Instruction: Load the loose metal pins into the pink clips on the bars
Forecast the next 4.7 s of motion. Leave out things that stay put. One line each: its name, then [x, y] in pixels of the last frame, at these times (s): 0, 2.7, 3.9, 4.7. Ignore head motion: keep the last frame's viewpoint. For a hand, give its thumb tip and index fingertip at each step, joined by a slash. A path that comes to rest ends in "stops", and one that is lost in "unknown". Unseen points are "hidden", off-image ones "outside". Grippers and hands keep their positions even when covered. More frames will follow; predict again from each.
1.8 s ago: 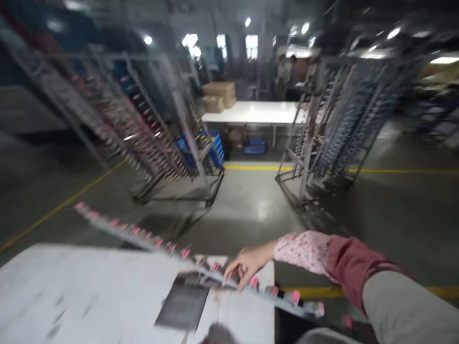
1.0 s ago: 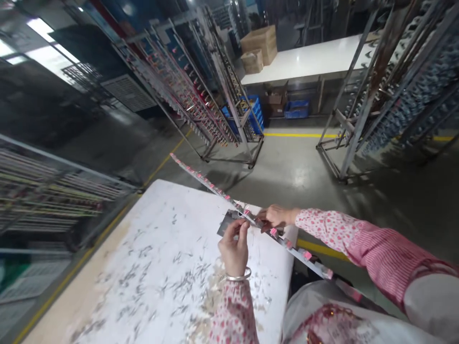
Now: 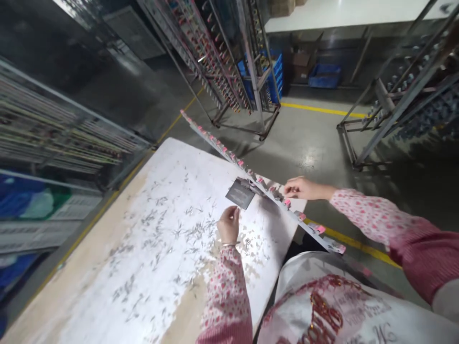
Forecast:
right hand: [285, 197]/[282, 197] [287, 214]/[281, 205] [282, 211]/[288, 205] [284, 212]/[284, 203]

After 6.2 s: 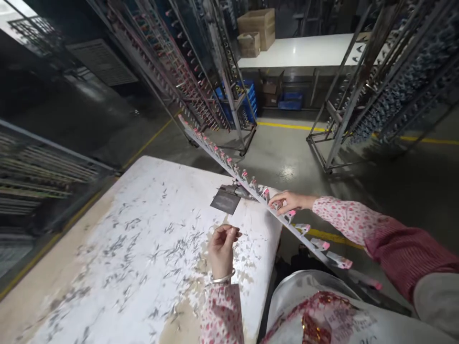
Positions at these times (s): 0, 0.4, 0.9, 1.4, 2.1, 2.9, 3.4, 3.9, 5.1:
small metal pin: [237, 232] [268, 203] [274, 200] hidden hidden hidden hidden hidden hidden
left hand: [234, 229]/[230, 228] [266, 204]/[262, 204] [273, 200]/[269, 202] [236, 217]/[236, 217] [241, 230]/[242, 230] [266, 245]/[265, 246] [281, 211]/[277, 212] [287, 211]/[282, 211] [258, 253]/[259, 253]
right hand: [276, 216]/[270, 208] [273, 217]/[274, 209] [273, 216]/[275, 210] [285, 207]/[280, 207] [287, 227]/[279, 218] [290, 228]/[280, 218] [285, 227]/[288, 220] [285, 228]/[287, 220] [297, 247]/[289, 234]

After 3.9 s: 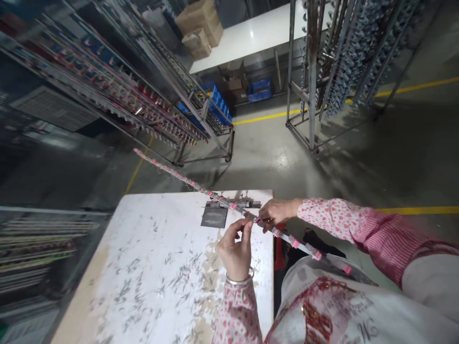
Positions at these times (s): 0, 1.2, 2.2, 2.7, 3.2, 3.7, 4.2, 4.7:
small metal pin: hidden hidden hidden hidden hidden [265, 267] [290, 257] hidden
left hand: [251, 223]/[248, 223] [254, 258]/[256, 258] [270, 246]/[271, 242] [232, 263]/[233, 262] [216, 262]/[220, 266] [257, 269]/[258, 269] [283, 262]/[282, 260] [248, 259]/[247, 258]
right hand: [263, 233]/[266, 224] [275, 251]/[268, 238] [274, 252]/[273, 238] [297, 262]/[285, 251] [292, 269]/[284, 253] [290, 265]/[288, 250] [291, 264]/[290, 251] [310, 261]/[300, 252]

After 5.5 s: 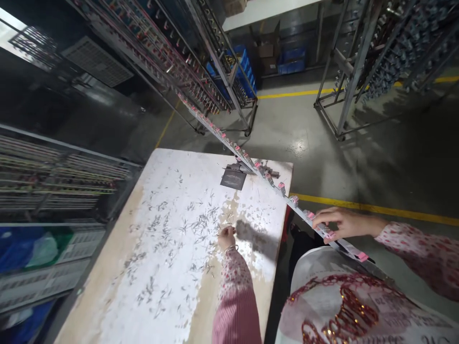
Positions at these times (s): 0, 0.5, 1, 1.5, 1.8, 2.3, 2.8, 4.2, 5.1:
long metal bar with pink clips: [240, 158] [247, 161] [249, 164] [247, 162] [240, 159] [239, 160] [252, 166] [250, 171] [250, 172]
small metal pin: hidden [314, 229] [339, 226] hidden hidden hidden hidden hidden hidden
small metal pin: hidden hidden hidden hidden hidden hidden [314, 278] [340, 293] [339, 292]
left hand: [228, 224]/[231, 227] [304, 233]/[304, 231] [332, 229]/[333, 226] [265, 235]/[264, 234] [239, 227]/[238, 229] [237, 229]/[236, 231] [304, 286]/[307, 282] [328, 296]/[339, 301] [332, 299]/[340, 297]
right hand: [326, 243]/[316, 231] [324, 236]/[318, 225] [324, 233]/[318, 224] [358, 246]/[338, 234] [344, 274]/[334, 259] [339, 280]/[331, 265] [338, 289]/[320, 262] [321, 289]/[316, 265] [323, 289]/[316, 268]

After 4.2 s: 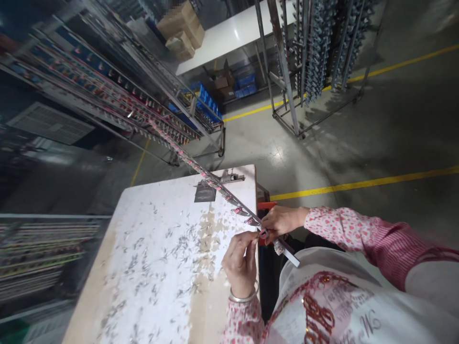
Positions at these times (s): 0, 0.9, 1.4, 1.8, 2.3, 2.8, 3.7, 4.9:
long metal bar with pink clips: [210, 180] [210, 179] [195, 180] [195, 177] [208, 177] [217, 177] [204, 173] [154, 221]
small metal pin: hidden hidden hidden hidden [247, 255] [280, 240] hidden hidden
left hand: [253, 239]/[257, 238] [258, 241]/[261, 237] [221, 245]/[220, 246] [216, 235]/[219, 241] [241, 257]/[242, 254] [272, 247]/[278, 244] [264, 255]/[270, 249] outside
right hand: [265, 246]/[266, 233] [266, 245]/[265, 234] [287, 258]/[277, 239] [285, 250]/[280, 236] [281, 253]/[280, 238] [282, 250]/[281, 235] [295, 217]/[290, 205] [225, 277]/[223, 270]

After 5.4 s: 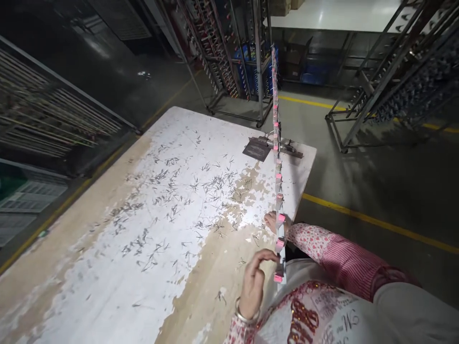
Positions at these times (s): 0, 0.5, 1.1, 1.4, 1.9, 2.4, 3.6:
long metal bar with pink clips: [278, 153] [279, 147] [286, 133] [282, 134] [275, 136] [275, 136] [271, 138]
left hand: [258, 268]/[270, 257] [256, 275]/[268, 266] [244, 273]/[257, 262] [245, 222]/[249, 221] [258, 193]/[255, 194] unknown

